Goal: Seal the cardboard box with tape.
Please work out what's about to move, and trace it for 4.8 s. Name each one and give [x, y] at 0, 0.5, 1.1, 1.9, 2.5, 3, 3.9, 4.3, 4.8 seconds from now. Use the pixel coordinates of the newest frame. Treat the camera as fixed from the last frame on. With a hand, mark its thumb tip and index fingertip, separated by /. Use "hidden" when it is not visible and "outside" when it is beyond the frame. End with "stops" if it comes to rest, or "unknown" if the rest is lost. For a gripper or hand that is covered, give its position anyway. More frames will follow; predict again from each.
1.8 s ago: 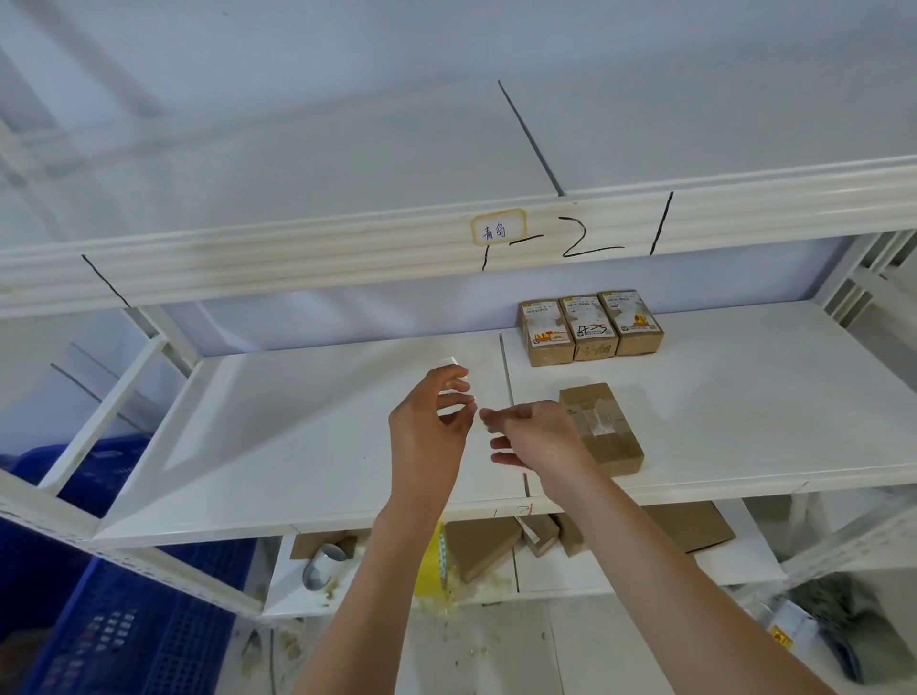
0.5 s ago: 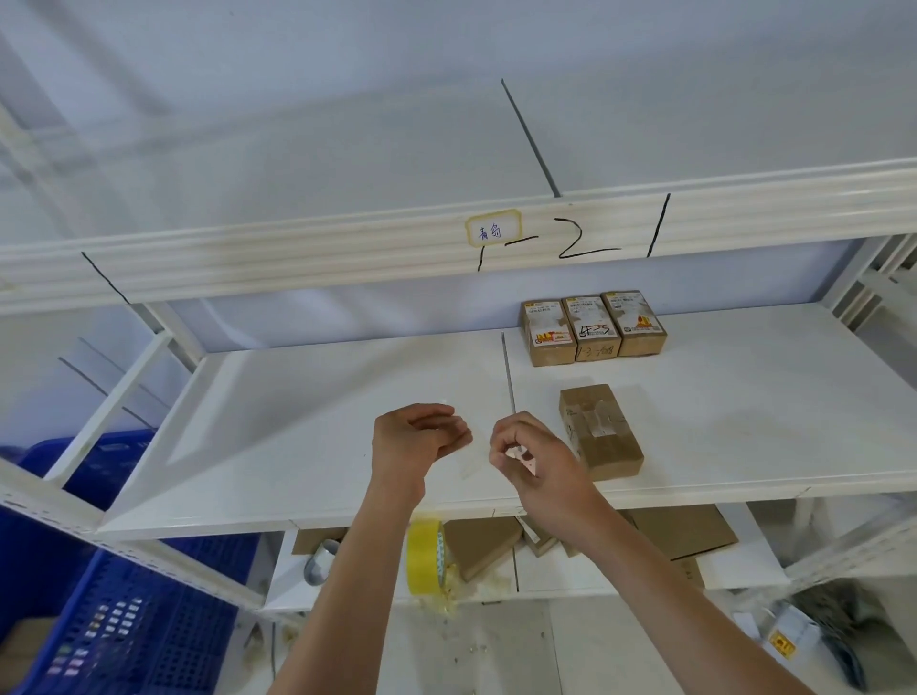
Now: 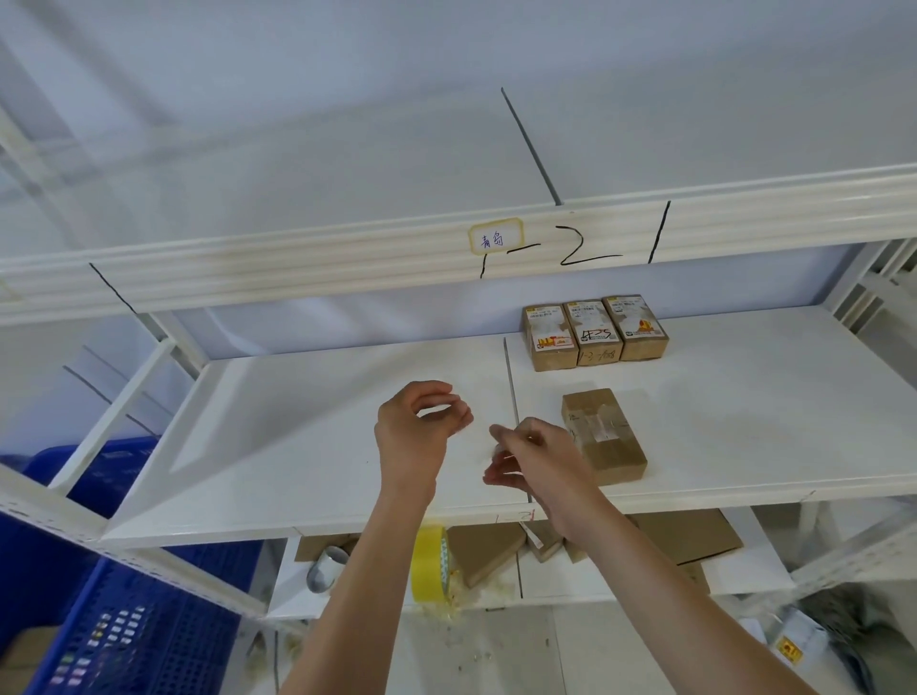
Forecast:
strip of clear tape: [477, 427] [477, 444] [473, 444] [508, 477] [561, 456] [613, 418] [605, 428] stops
left hand: [461, 409]/[452, 393] [448, 418]/[446, 400] [452, 424]/[427, 408] [474, 453]/[472, 459] [521, 449]/[521, 455] [578, 416]/[573, 423] [559, 427]/[567, 432] [560, 432]/[568, 436] [563, 435]/[570, 440]
right hand: [493, 426]/[504, 452] [502, 464]/[500, 452] [498, 468]/[513, 455] [529, 492]/[539, 489] [605, 470]/[605, 464] [654, 412]/[650, 409] [645, 423]/[646, 421] stops

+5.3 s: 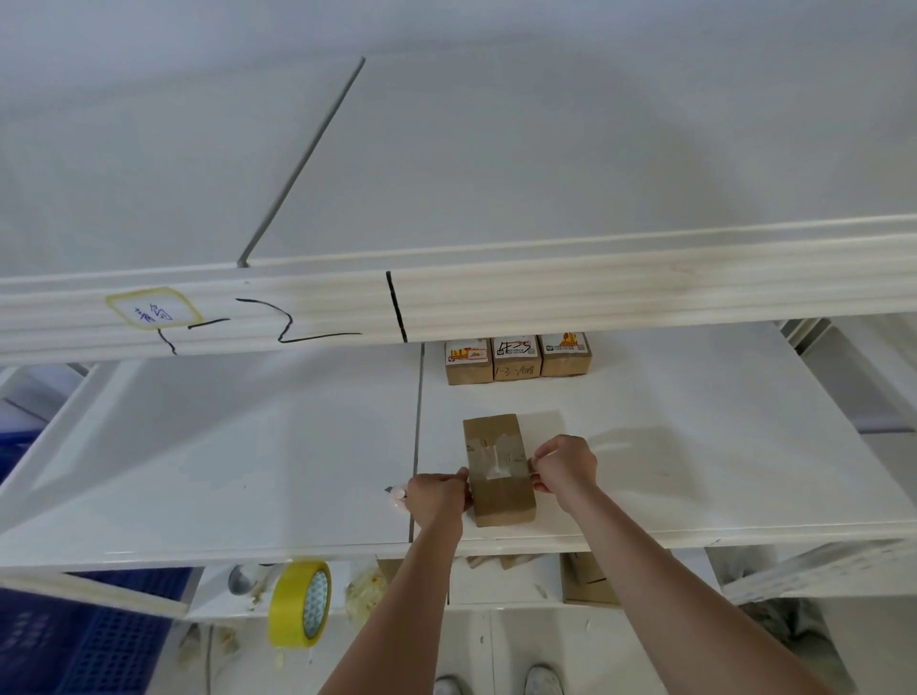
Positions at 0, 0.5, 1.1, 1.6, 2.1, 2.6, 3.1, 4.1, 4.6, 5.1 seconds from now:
left hand: [464, 468]/[465, 482] [461, 469]/[464, 480] [453, 464]/[474, 467] [468, 465]/[474, 478] [492, 453]/[474, 468] [482, 427]/[466, 448] [479, 433]/[463, 440] [508, 488]/[475, 462] [499, 491]/[470, 472] [491, 456]/[460, 454]
right hand: [539, 462]/[536, 457] [527, 473]/[529, 468] [544, 448]/[526, 452] [523, 460]/[521, 456] [506, 461]/[519, 466] [499, 429]/[526, 447] [502, 436]/[524, 437] [503, 491]/[513, 463] [510, 492]/[521, 463] [506, 465]/[524, 450]

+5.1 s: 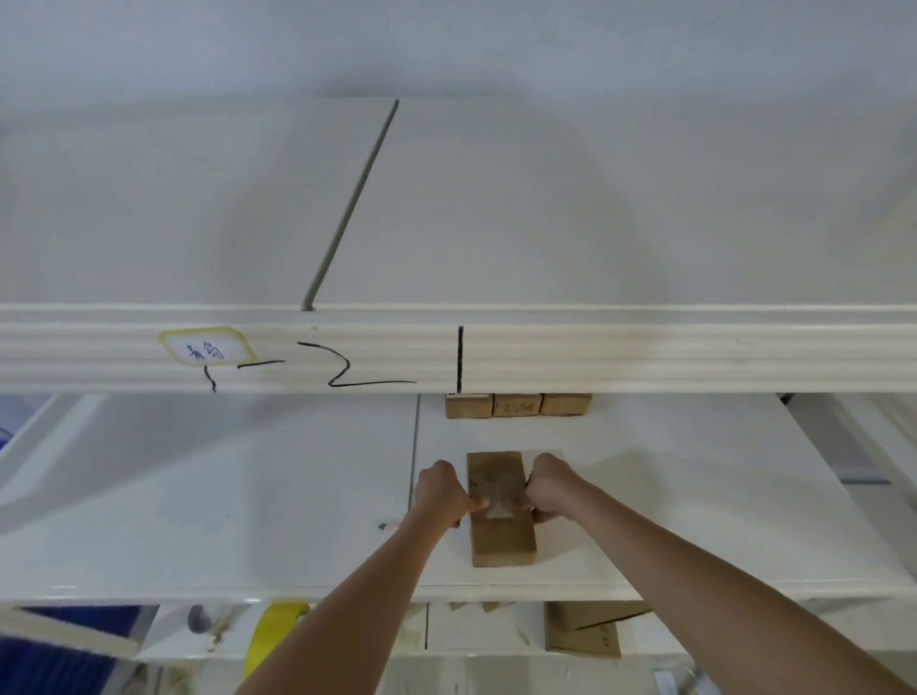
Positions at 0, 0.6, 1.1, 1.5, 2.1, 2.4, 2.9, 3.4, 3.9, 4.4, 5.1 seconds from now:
yellow tape roll: [277, 636] [277, 636] [277, 636] [277, 636] [277, 636] [277, 636] [277, 636] [277, 636] [277, 636] [277, 636] [281, 655]
left hand: [491, 496]/[458, 492] [489, 484]/[464, 494] [483, 481]/[459, 483] [483, 466]/[461, 486] [479, 472]/[456, 487] [492, 510]/[459, 512] [496, 528]/[470, 524] [504, 537]/[472, 514] [487, 521]/[464, 531] [455, 496]/[456, 507] [276, 605]/[246, 615]
right hand: [506, 506]/[523, 491] [510, 480]/[523, 494] [506, 483]/[527, 488] [494, 462]/[511, 503] [507, 475]/[521, 482] [498, 518]/[526, 508] [504, 533]/[521, 517] [504, 539]/[526, 516] [505, 524]/[521, 525] [514, 510]/[520, 486] [341, 631]/[332, 635]

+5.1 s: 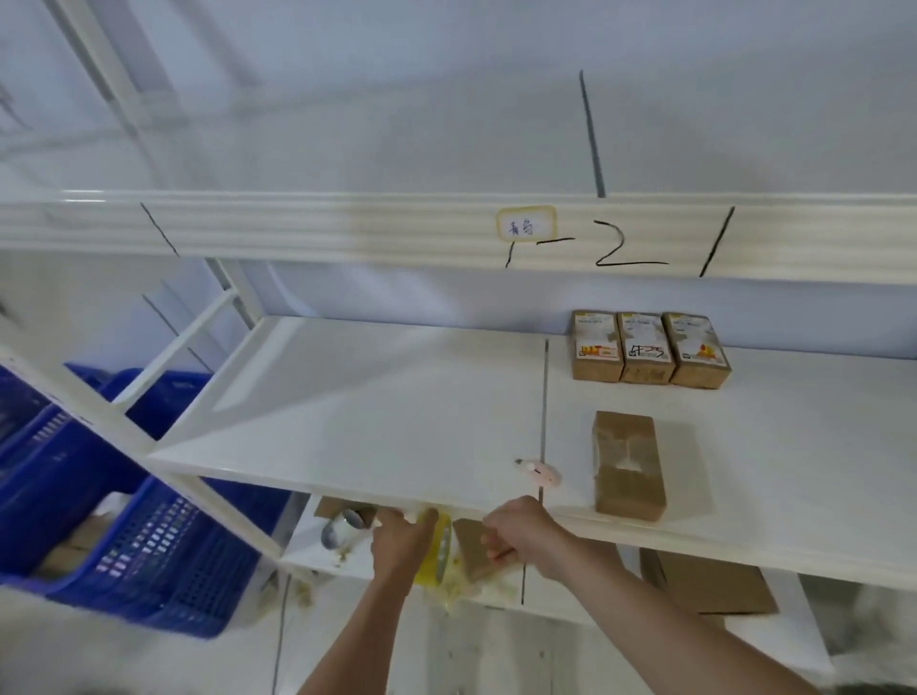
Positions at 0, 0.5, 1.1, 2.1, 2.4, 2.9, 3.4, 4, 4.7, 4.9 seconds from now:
yellow tape roll: [433, 549] [427, 547] [424, 556] [456, 469] [530, 454] [589, 441] [568, 434] [561, 431] [552, 448] [553, 450]
left hand: [430, 508]/[402, 515] [428, 524]/[426, 541] [427, 517]/[416, 538] [471, 440]/[459, 459] [548, 429]/[525, 445] [611, 415]/[583, 425] [600, 418]/[573, 422] [603, 418]/[567, 415] [594, 438]/[560, 416] [591, 442]/[560, 421]
right hand: [492, 532]/[487, 531] [444, 530]/[447, 530] [417, 502]/[436, 518] [488, 430]/[495, 435] [574, 421]/[579, 425] [646, 423]/[646, 426] [644, 415]/[646, 421] [669, 430]/[669, 436] [668, 453]/[678, 458] [671, 459]/[673, 466]

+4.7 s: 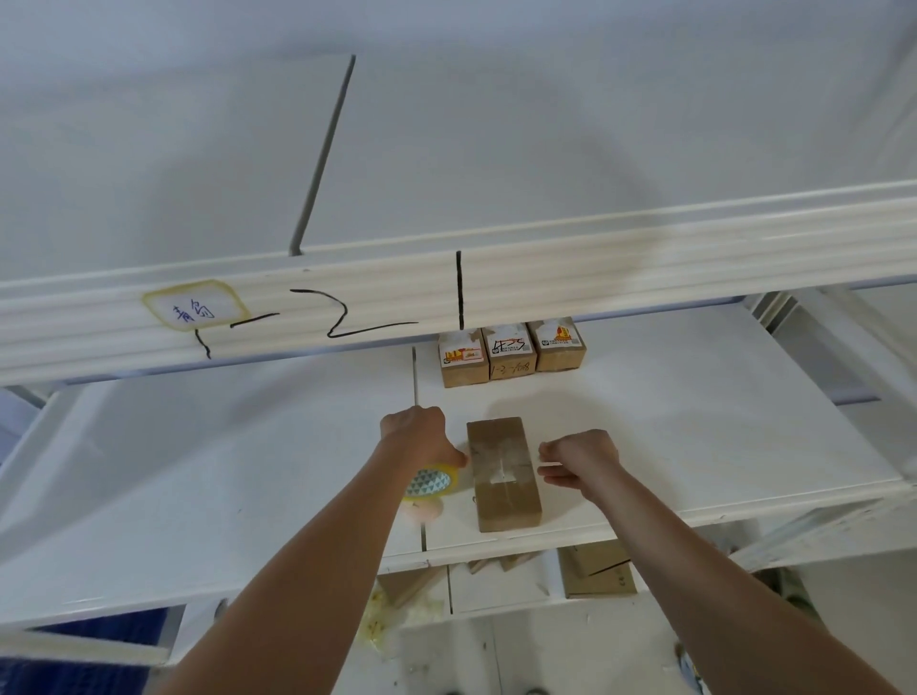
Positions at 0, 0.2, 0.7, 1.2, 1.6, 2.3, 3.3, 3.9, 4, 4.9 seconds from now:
brown cardboard box: [503, 474] [503, 474] [503, 474] [502, 474] [501, 473] [512, 435] [519, 432] [500, 429] [498, 432] [498, 438]
yellow tape roll: [428, 476] [430, 478] [437, 485] [439, 483] [440, 483] [446, 445] [442, 453] [436, 459] [436, 461] [434, 445]
left hand: [468, 455]/[432, 438] [467, 460]/[433, 443] [471, 465]/[436, 449] [471, 463]/[437, 446] [469, 460]/[441, 447] [480, 418]/[439, 426] [467, 421]/[437, 429] [463, 423]/[438, 438] [465, 425]/[438, 437] [477, 420]/[444, 429]
right hand: [541, 452]/[550, 455] [545, 457]/[547, 465] [534, 467]/[544, 472] [522, 454]/[530, 467] [463, 502]/[527, 452] [487, 453]/[510, 447] [503, 451]/[523, 442] [498, 442]/[501, 440] [498, 445]/[498, 444] [464, 425]/[471, 431]

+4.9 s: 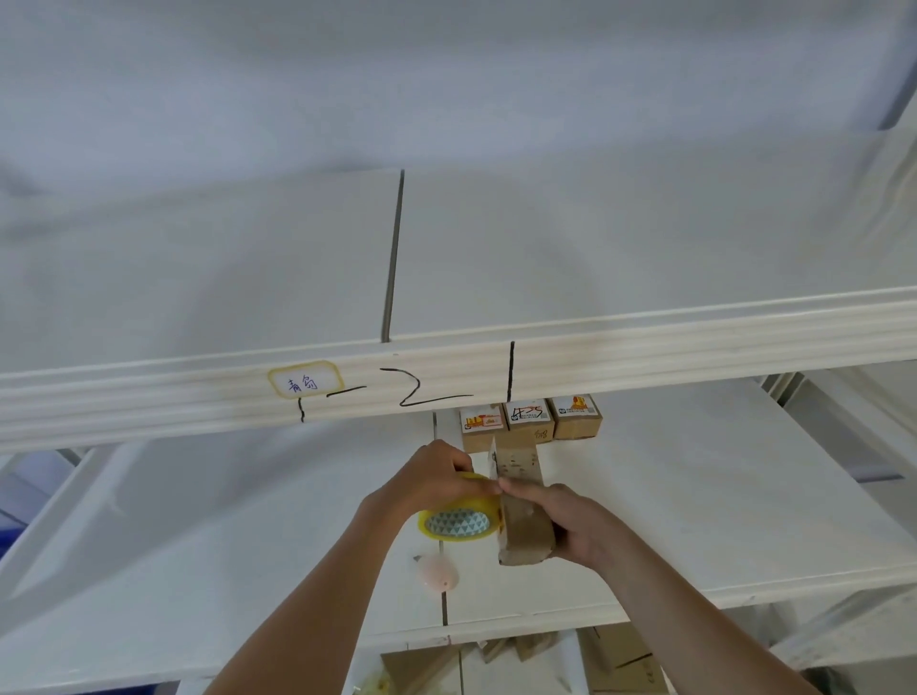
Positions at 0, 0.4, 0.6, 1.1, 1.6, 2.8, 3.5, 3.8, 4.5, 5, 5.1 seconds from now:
brown cardboard box: [521, 503] [536, 493] [546, 489] [547, 502] [558, 499] [535, 494] [510, 493] [498, 498] [493, 505] [509, 506] [513, 502]
yellow tape roll: [458, 509] [475, 504] [484, 501] [476, 510] [470, 514] [462, 521] [437, 512] [428, 507] [428, 521] stops
left hand: [501, 484]/[469, 493] [500, 483]/[484, 496] [495, 482]/[482, 496] [497, 491]/[468, 504] [489, 495]/[443, 502] [502, 495]/[461, 503] [493, 498]/[450, 496] [477, 500]/[438, 483] [476, 504]/[430, 501] [463, 498]/[429, 514] [464, 498]/[426, 512]
right hand: [490, 489]/[494, 496] [507, 485]/[506, 488] [517, 484]/[516, 485] [517, 496]/[520, 499] [533, 490]/[529, 494] [531, 482]/[507, 479] [499, 490]/[490, 496] [499, 501]/[500, 498] [482, 509]/[498, 505] [506, 507]/[511, 505] [511, 506]/[513, 503]

